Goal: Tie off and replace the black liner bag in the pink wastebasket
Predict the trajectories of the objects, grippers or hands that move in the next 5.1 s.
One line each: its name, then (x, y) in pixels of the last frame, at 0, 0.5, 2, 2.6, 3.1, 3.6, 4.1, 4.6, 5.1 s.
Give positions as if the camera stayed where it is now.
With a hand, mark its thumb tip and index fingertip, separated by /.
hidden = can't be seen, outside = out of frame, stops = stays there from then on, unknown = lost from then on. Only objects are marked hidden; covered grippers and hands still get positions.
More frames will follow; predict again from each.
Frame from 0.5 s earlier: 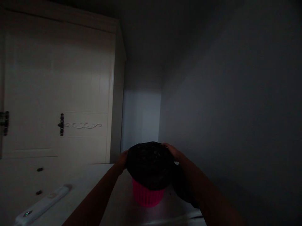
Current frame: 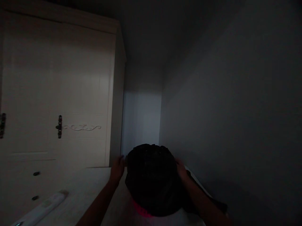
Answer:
left hand: (128, 156)/(127, 156) (164, 176)/(159, 168) (126, 201)/(126, 204) stops
right hand: (172, 159)/(171, 162) (188, 195)/(185, 184) (178, 200)/(176, 195) stops

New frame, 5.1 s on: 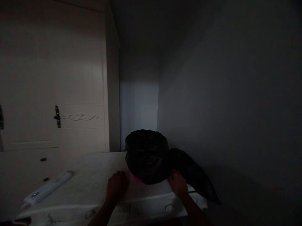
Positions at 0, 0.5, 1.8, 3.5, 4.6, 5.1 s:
black plastic liner bag: (148, 156) (148, 156) (146, 144) (91, 166) (91, 163) (91, 163)
black plastic liner bag: (193, 173) (193, 173) hidden (186, 164) (150, 141) (148, 140)
left hand: (124, 177)/(124, 177) (125, 177)/(124, 174) (125, 140)/(128, 144) (100, 164)/(104, 163) (140, 136)/(140, 140) (138, 133)/(143, 130)
right hand: (170, 174)/(169, 170) (170, 174)/(168, 171) (162, 118)/(160, 120) (186, 153)/(182, 149) (145, 133)/(143, 132) (151, 133)/(150, 135)

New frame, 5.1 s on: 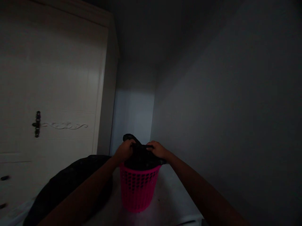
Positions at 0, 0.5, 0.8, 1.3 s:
left hand: (132, 148)/(137, 145) (134, 149)/(136, 150) (132, 149)/(131, 148) (120, 146)/(120, 149)
right hand: (147, 149)/(145, 151) (144, 156)/(140, 151) (149, 153)/(147, 155) (153, 159)/(155, 159)

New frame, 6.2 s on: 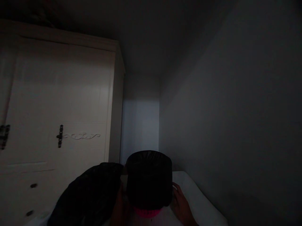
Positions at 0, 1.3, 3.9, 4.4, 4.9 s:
left hand: (131, 199)/(122, 184) (126, 200)/(128, 194) unknown
right hand: (173, 195)/(167, 185) (174, 198)/(169, 192) (175, 198)/(171, 190) stops

